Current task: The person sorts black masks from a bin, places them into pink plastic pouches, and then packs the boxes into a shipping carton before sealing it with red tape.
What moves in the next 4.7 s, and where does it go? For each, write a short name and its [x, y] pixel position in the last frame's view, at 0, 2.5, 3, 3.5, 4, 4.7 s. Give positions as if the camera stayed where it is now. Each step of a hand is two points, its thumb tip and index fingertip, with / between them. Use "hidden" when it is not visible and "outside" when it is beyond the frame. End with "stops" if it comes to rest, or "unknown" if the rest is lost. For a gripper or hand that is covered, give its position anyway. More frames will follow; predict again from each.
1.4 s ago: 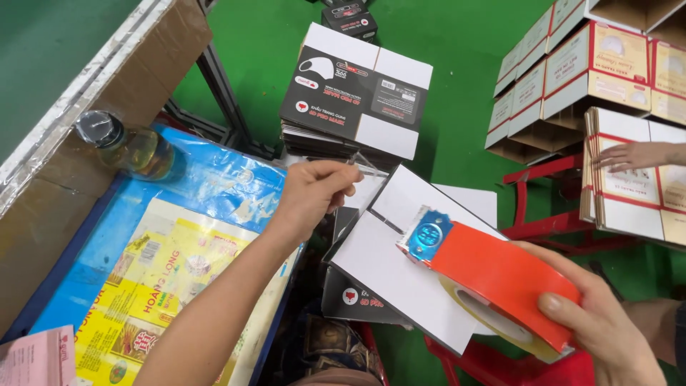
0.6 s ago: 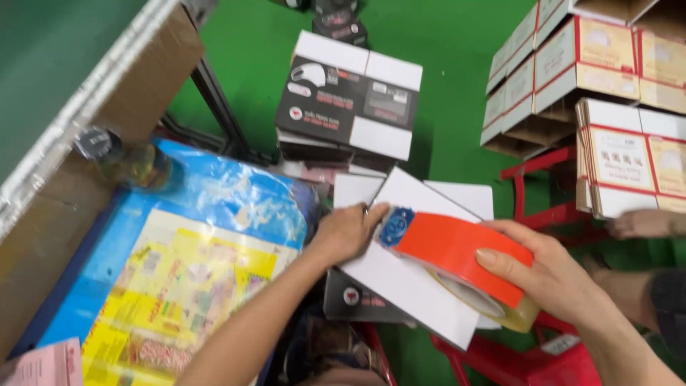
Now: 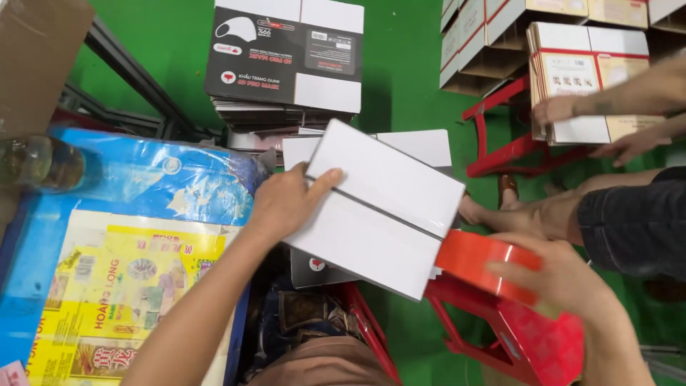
black and white mask box: [375, 209] hidden [271, 343] stops
bundle of black masks: hidden outside [147, 369] [187, 356] [174, 374] outside
left hand: [340, 173]/[314, 188] outside outside/[113, 377] [205, 380]/[177, 369] outside/[175, 378] outside
right hand: [494, 279]/[487, 255] [168, 298]/[142, 196] [193, 357]/[167, 335] [206, 359]/[162, 319] [220, 365]/[180, 314] [215, 375]/[171, 341]

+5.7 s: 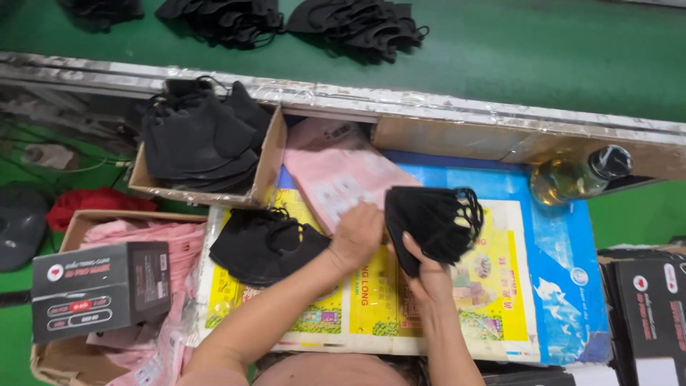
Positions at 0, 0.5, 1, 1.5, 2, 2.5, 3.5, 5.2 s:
bundle of black masks: [431, 223] [464, 265] [465, 310] hidden hidden hidden hidden hidden
bundle of black masks: [223, 19] [223, 19] [223, 19] [223, 19] [223, 19] [223, 19] [372, 28] [414, 300]
pink plastic pouch: [345, 177] [393, 193] [431, 234] [509, 320] [467, 346] [461, 316] [511, 254] [516, 248]
left hand: [376, 222]/[376, 219] [418, 250]/[421, 240] [453, 293]/[451, 272] [504, 348]/[513, 290] [481, 327]/[479, 317] [463, 287]/[456, 285] [387, 80]/outside [398, 302]/[408, 277]
right hand: [408, 243]/[418, 223] [437, 267]/[425, 249] [467, 311]/[469, 286] [463, 326]/[463, 300] [483, 340]/[489, 327] [514, 328]/[518, 325] [540, 276]/[582, 273] unknown

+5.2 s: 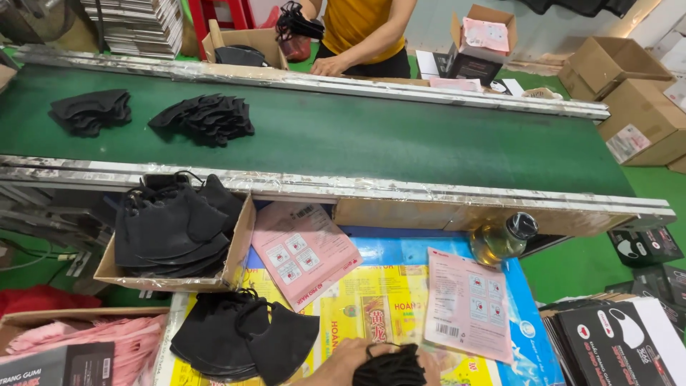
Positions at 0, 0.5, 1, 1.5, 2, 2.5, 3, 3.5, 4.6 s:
bundle of black masks: [388, 368] [385, 374] [382, 378] outside [413, 355] outside outside [402, 301] [401, 309]
pink plastic pouch: [303, 253] [303, 253] [303, 253] [303, 253] [303, 253] [303, 253] [303, 253] [301, 243] [349, 246]
left hand: [373, 374]/[379, 345] [351, 343]/[376, 342] [366, 380]/[381, 361] outside/[399, 370] outside/[387, 360] [383, 380]/[396, 363] outside/[391, 385] [318, 284]/[320, 275] [364, 285]/[360, 279]

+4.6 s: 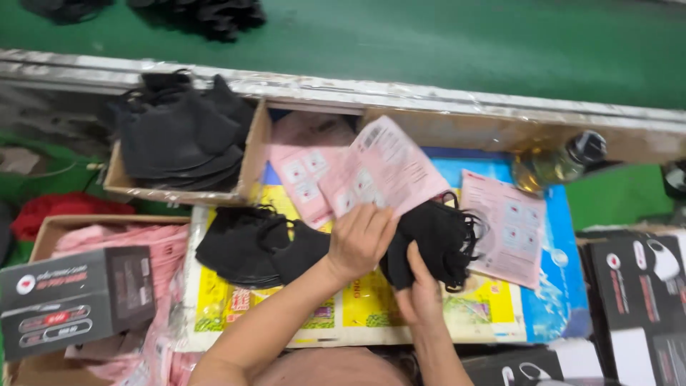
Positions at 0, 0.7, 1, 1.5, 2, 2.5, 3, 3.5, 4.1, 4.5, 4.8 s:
bundle of black masks: [202, 14] [202, 14] [202, 14] [202, 14] [202, 14] [202, 14] [202, 33] [450, 141] [404, 269] [392, 301] [576, 338]
pink plastic pouch: [383, 174] [443, 289] [516, 336] [512, 334] [507, 305] [511, 220] [498, 226] stops
left hand: [394, 217]/[389, 211] [463, 378]/[468, 335] [478, 329]/[491, 300] [477, 315]/[465, 307] [448, 258]/[443, 260] [374, 161]/[354, 124] [242, 68]/outside [428, 139]/[432, 121] [387, 291]/[383, 260] [374, 311]/[393, 267] [342, 256]/[383, 255]
right hand: [408, 249]/[412, 230] [428, 338]/[429, 305] [467, 331]/[471, 315] [473, 330]/[472, 322] [491, 346]/[490, 337] [515, 262]/[551, 228] [537, 216]/[538, 201] [478, 231]/[493, 191] [419, 305]/[436, 270] [404, 304]/[416, 264] [449, 333]/[463, 283]

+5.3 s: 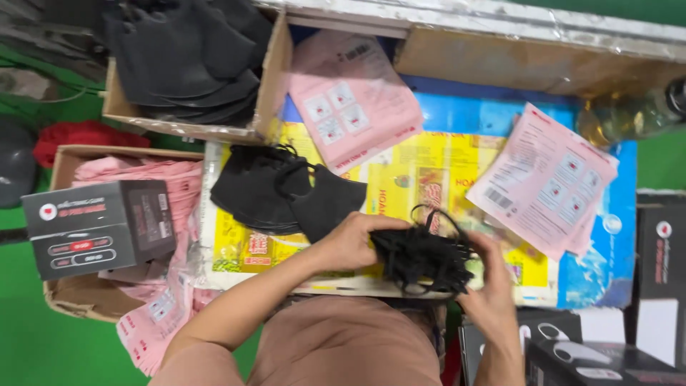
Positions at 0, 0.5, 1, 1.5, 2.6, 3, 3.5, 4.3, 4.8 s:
bundle of black masks: [423, 257] [425, 293] [592, 296] [452, 202] [443, 246] hidden hidden hidden hidden
pink plastic pouch: [354, 101] [354, 101] [350, 93] [347, 96] [428, 193] [465, 281] [464, 296] [443, 302] [475, 315]
left hand: [390, 255]/[404, 225] [414, 280]/[433, 261] [364, 159]/[367, 142] [360, 147]/[361, 145] [438, 245]/[440, 225] [481, 334]/[515, 271] [486, 291]/[485, 281] [483, 349]/[481, 335] [482, 309]/[461, 305]
right hand: [438, 275]/[459, 231] [428, 262]/[441, 229] [492, 253]/[489, 242] [430, 218]/[441, 194] [458, 233]/[463, 229] [442, 272]/[443, 262] [493, 301]/[501, 287] [485, 345]/[486, 331] [509, 343]/[510, 332]

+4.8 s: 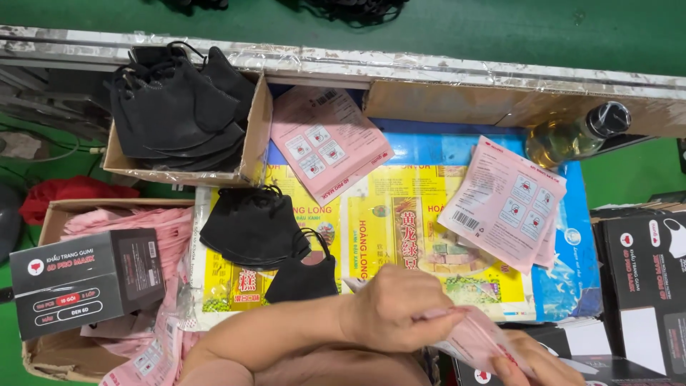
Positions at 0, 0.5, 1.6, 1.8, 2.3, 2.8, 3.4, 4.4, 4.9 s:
bundle of black masks: hidden hidden hidden outside outside [377, 15] [383, 236] [485, 339] [389, 273]
pink plastic pouch: [456, 327] [458, 292] [506, 187] stops
left hand: [455, 316]/[436, 314] [424, 271]/[427, 256] [241, 224]/[210, 209] [267, 185]/[239, 158] [215, 24]/outside [353, 32]/[359, 28] [344, 241]/[356, 232] [307, 220]/[361, 246] [369, 281]/[380, 253]
right hand: [492, 353]/[492, 343] [488, 311]/[500, 283] [401, 262]/[411, 237] [381, 248]/[386, 227] [388, 251]/[391, 243] [394, 240]/[403, 217] [395, 259]/[411, 230] [418, 303]/[431, 237] [401, 280]/[417, 242]

